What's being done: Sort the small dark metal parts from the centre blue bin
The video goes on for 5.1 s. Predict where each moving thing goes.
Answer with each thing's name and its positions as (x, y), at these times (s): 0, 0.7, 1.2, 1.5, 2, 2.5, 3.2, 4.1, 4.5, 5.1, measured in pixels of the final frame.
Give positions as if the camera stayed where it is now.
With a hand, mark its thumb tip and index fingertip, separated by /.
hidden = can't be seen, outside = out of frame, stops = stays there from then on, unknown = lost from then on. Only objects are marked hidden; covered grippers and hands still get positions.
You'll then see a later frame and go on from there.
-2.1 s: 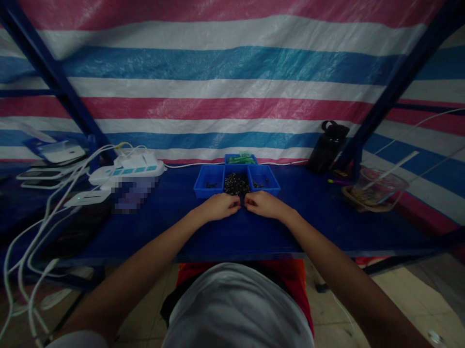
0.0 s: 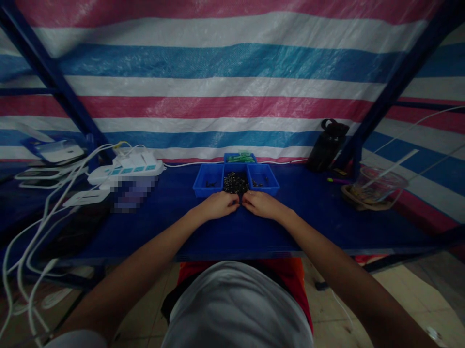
left hand: (238, 207)/(237, 207) (236, 207)/(235, 207) (238, 205)/(237, 204) (238, 204)/(237, 204) (240, 203)/(241, 203) (236, 205)/(238, 203) (237, 206)/(241, 200) stops

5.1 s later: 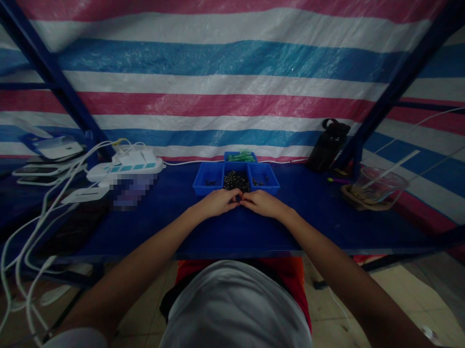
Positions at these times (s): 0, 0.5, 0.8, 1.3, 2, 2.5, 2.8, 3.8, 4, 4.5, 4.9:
left hand: (238, 205)/(242, 200) (237, 206)/(241, 202) (237, 206)/(240, 202) (237, 206)/(240, 203) (238, 206)/(240, 203) (238, 206)/(241, 203) (238, 206)/(241, 203) (241, 208)/(238, 205) (239, 209)/(234, 207) (240, 204)/(235, 204) (240, 202)/(236, 204)

